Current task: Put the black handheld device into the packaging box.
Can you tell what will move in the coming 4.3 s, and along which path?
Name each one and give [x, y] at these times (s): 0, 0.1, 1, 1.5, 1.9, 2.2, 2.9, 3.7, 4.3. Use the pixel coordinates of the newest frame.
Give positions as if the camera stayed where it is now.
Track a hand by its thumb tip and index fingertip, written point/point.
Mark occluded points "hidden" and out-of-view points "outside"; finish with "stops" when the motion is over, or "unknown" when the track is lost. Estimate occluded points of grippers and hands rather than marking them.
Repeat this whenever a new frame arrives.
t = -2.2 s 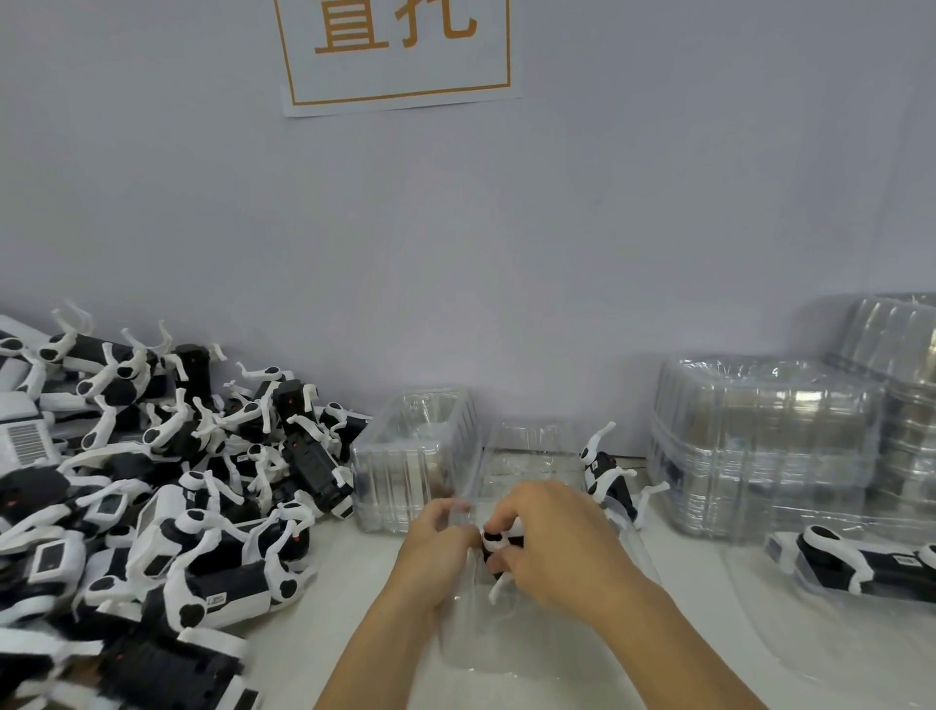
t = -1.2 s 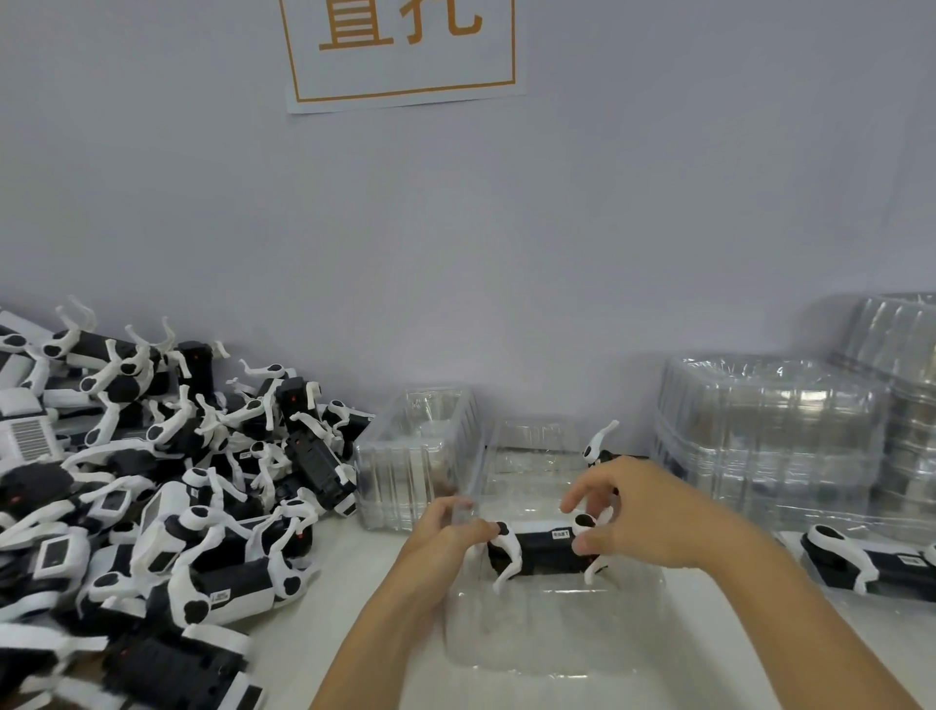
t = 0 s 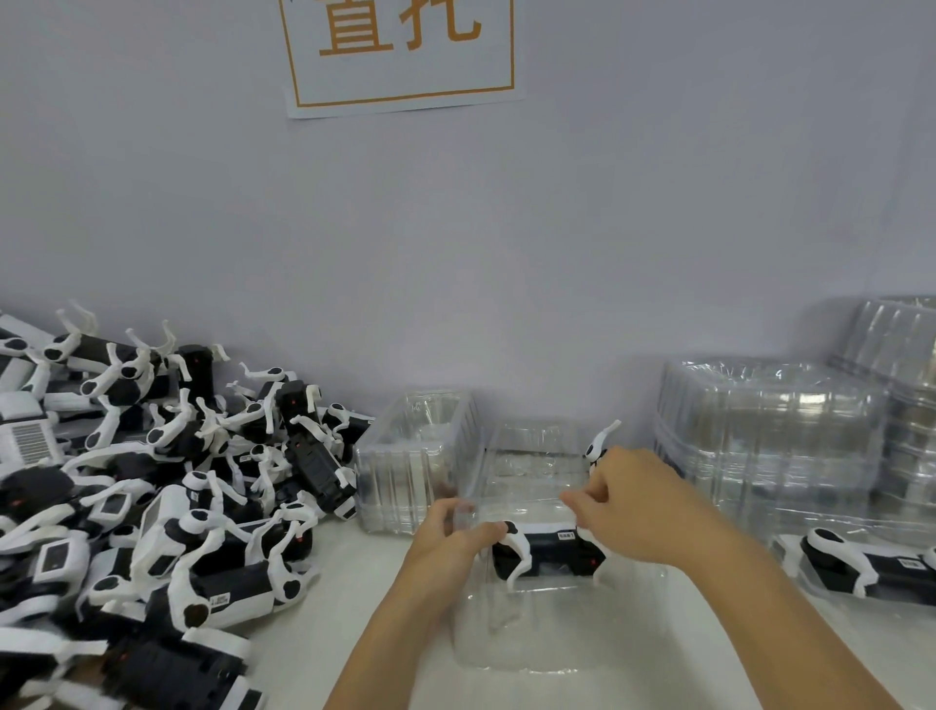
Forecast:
black and white robot dog toy: [547, 552] [547, 552] [544, 558] [520, 557] [534, 560] [522, 548] [546, 558] [552, 556] [561, 556]
clear plastic packaging tray: [553, 591] [553, 593] [553, 596] [551, 600] [550, 598] [539, 606] [550, 596] [557, 597] [569, 593]
left hand: [502, 517]/[481, 496] [502, 518]/[481, 496] [500, 516]/[481, 495] [502, 521]/[481, 501] [472, 507]/[480, 503] [468, 511]/[481, 505] [465, 514]/[481, 508] [473, 502]/[467, 485] [580, 625]/[566, 518]
right hand: [565, 492]/[608, 529] [553, 499]/[597, 539] [537, 494]/[542, 547] [523, 515]/[547, 561] [520, 516]/[520, 529] [496, 535]/[509, 532] [569, 505]/[554, 508] [588, 507]/[575, 518] [595, 499]/[575, 507]

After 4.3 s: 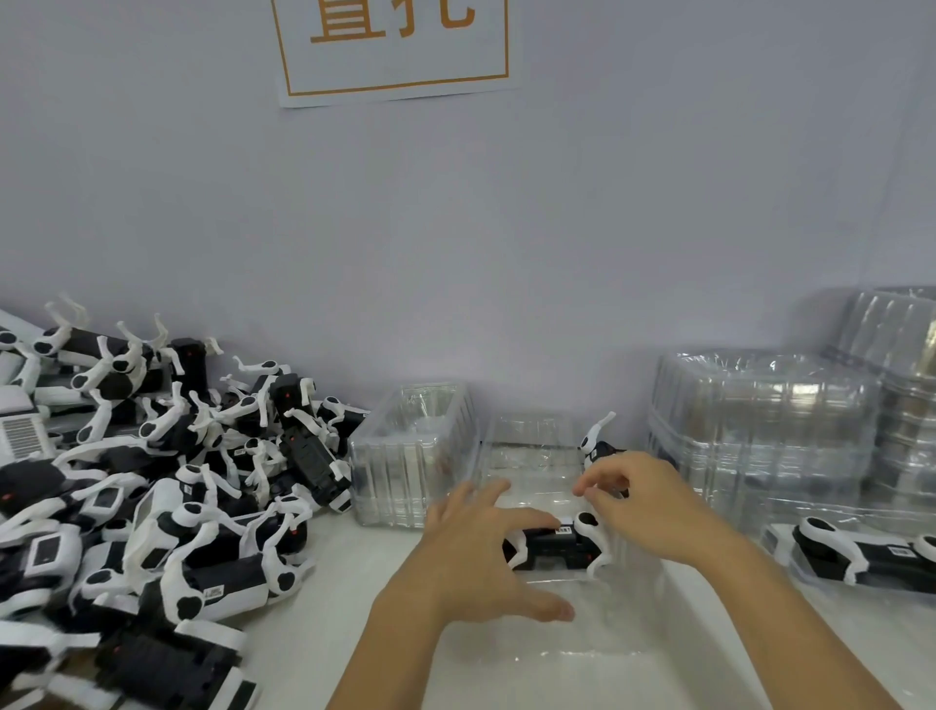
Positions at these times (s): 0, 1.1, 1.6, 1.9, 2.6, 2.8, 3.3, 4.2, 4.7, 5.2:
black and white robot dog toy: [556, 546] [443, 401] [449, 399] [465, 404] [500, 420] [508, 428] [561, 496] [625, 544] [770, 551] [816, 563]
clear plastic packaging tray: [563, 583] [432, 418] [438, 412] [449, 412] [488, 432] [500, 434] [563, 528] [604, 609] [702, 605] [823, 597]
left hand: [574, 613]/[561, 508] [401, 407]/[466, 416] [403, 409]/[459, 408] [421, 412]/[471, 416] [453, 423]/[490, 420] [472, 428]/[499, 424] [577, 538]/[566, 476] [446, 470]/[461, 472] [470, 486]/[492, 486] [473, 489]/[497, 488]
right hand: [590, 490]/[569, 498] [476, 456]/[472, 434] [478, 464]/[480, 445] [491, 460]/[490, 451] [529, 408]/[528, 364] [549, 398]/[536, 380] [641, 388]/[626, 373] [475, 555]/[456, 542] [613, 527]/[571, 523] [743, 518]/[693, 516]

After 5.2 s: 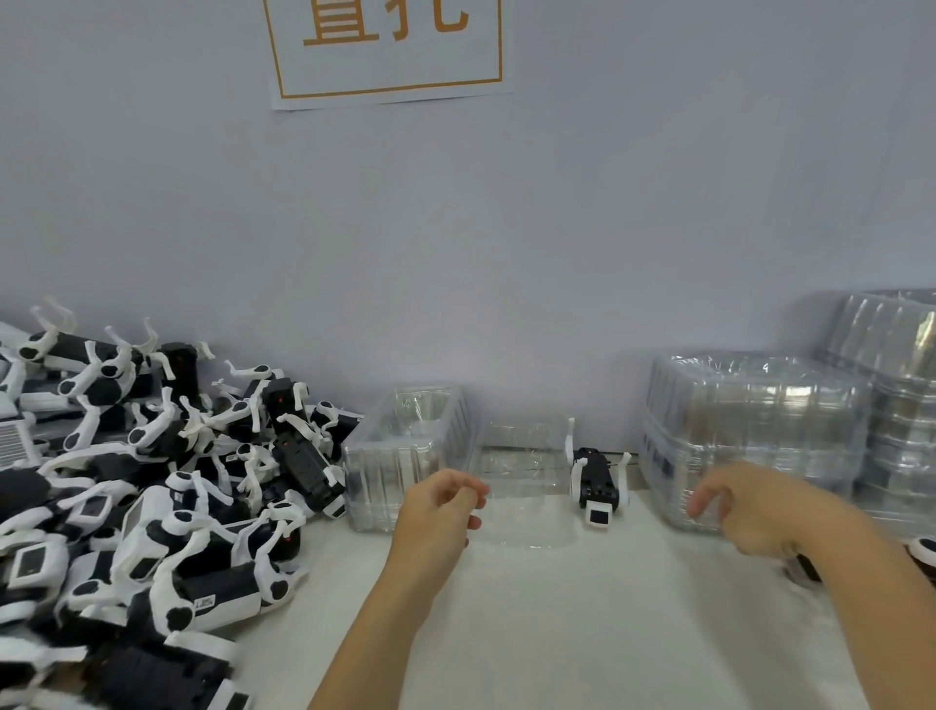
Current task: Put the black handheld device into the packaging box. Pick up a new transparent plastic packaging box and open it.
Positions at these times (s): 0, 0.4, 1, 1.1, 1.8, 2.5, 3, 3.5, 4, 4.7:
black and white robot dog toy: [812, 567] [852, 559] stops
clear plastic packaging tray: [522, 473] [522, 473] [519, 474] [518, 466] [458, 406] [463, 385] [540, 434] [526, 581] [502, 593] [498, 600]
black and white robot dog toy: [224, 594] [224, 594] [224, 594] [224, 594] [224, 594] [224, 594] [224, 594] [184, 593] [292, 551] [408, 427]
left hand: [468, 494]/[492, 493] [467, 496]/[491, 494] [464, 493]/[488, 491] [459, 489]/[480, 486] [450, 424]/[449, 437] [470, 447]/[428, 408] [347, 408]/[359, 414] [278, 527]/[282, 533] [266, 497]/[274, 491] [352, 392]/[372, 373]
right hand: [738, 520]/[689, 519] [596, 491]/[575, 477] [551, 482]/[541, 468] [562, 473]/[551, 462] [562, 440]/[519, 449] [531, 408]/[577, 353] [603, 418]/[599, 431] [578, 518]/[601, 533] [554, 525]/[590, 550] [481, 463]/[504, 409]

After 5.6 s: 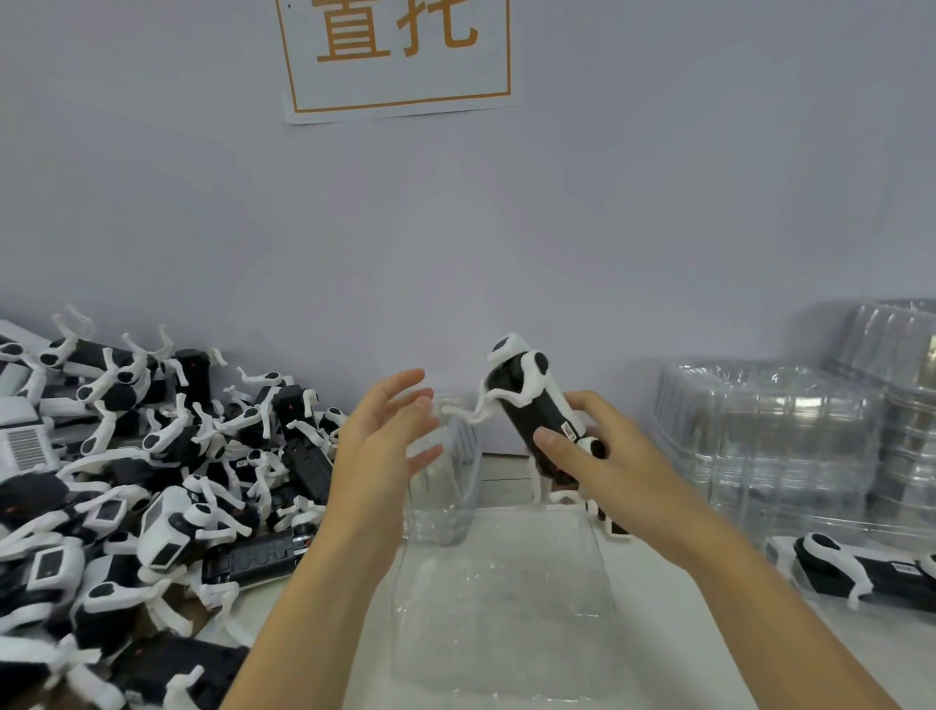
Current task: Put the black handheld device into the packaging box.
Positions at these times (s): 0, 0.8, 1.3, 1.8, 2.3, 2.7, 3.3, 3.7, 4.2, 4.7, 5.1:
black and white robot dog toy: [538, 414] [516, 481] [485, 499] [489, 536] [490, 541] [491, 544] [493, 547] [492, 548] [492, 546] [499, 556] [497, 556]
left hand: [427, 400]/[429, 369] [412, 495]/[432, 471] [432, 524]/[447, 507] [427, 515]/[448, 500] [441, 505]/[451, 518] [442, 506]/[454, 512] [443, 506]/[456, 511] [443, 507]/[458, 510] [449, 501]/[459, 514] [443, 527]/[453, 508] [445, 536]/[452, 508]
right hand: [536, 431]/[536, 410] [517, 493]/[518, 471] [483, 519]/[488, 502] [504, 551]/[517, 546] [500, 559]/[485, 530] [501, 563]/[481, 539] [501, 565]/[477, 531] [502, 567]/[478, 534] [502, 564]/[478, 530] [504, 571]/[493, 538] [500, 569]/[487, 532]

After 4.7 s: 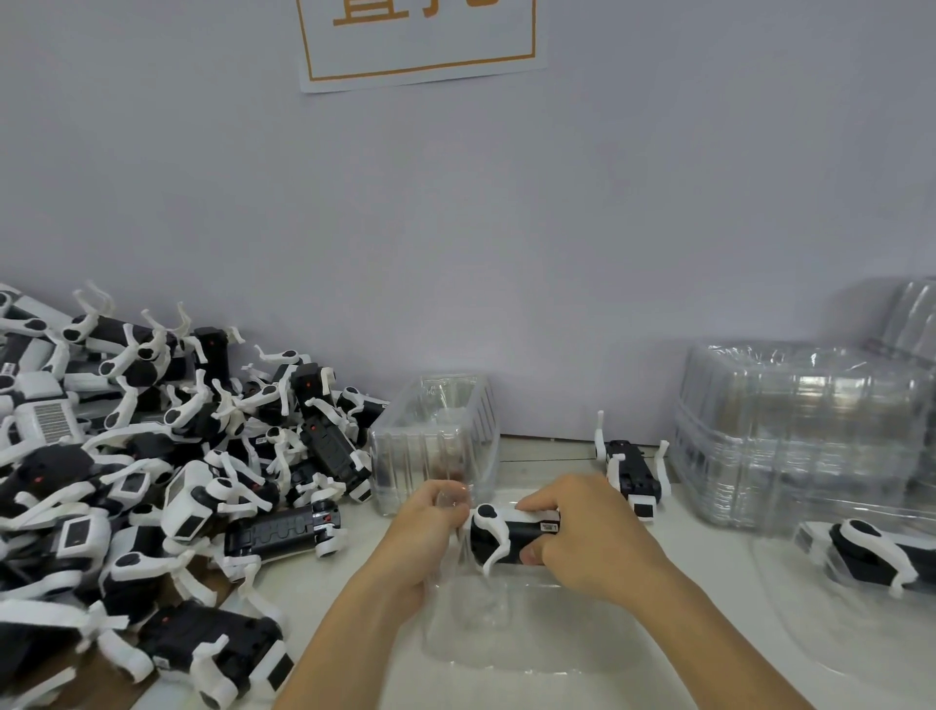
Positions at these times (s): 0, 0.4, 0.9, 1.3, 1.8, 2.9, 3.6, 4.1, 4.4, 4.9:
black and white robot dog toy: [524, 534] [522, 534] [521, 539] [516, 538] [499, 539] [528, 543] [530, 543] [530, 541] [512, 539] [514, 541]
left hand: [462, 506]/[472, 487] [464, 515]/[471, 487] [461, 526]/[468, 489] [459, 524]/[467, 489] [460, 526]/[467, 491] [478, 502]/[466, 488] [482, 503]/[469, 490] [483, 500]/[467, 486] [477, 498]/[468, 489] [451, 490]/[466, 490]
right hand: [525, 550]/[513, 518] [520, 549]/[507, 511] [517, 547]/[510, 502] [503, 514]/[506, 511] [479, 525]/[514, 556] [553, 520]/[555, 506] [566, 515]/[564, 506] [569, 511]/[564, 502] [486, 513]/[475, 492] [488, 517]/[464, 500]

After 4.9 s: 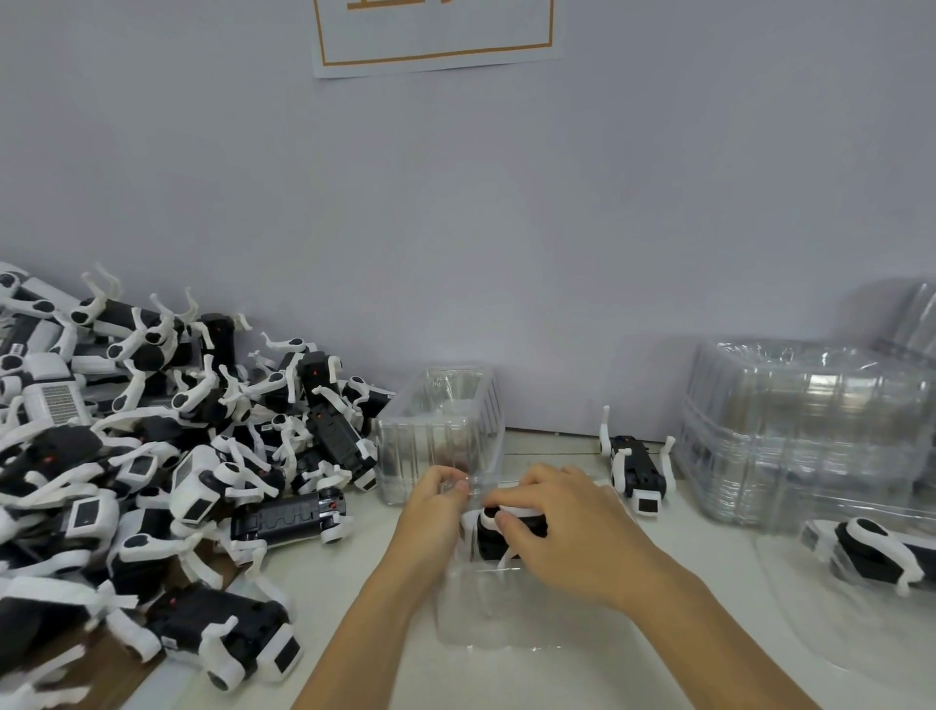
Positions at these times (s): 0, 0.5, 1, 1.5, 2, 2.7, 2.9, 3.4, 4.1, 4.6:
right hand: [495, 507]/[472, 490] [567, 490]/[538, 486] [576, 498]/[562, 506] [514, 498]/[507, 501] [523, 500]/[484, 502] [592, 516]/[552, 540] [588, 513]/[552, 543] [543, 518]/[497, 547] [550, 510]/[518, 549] [542, 515]/[485, 492]

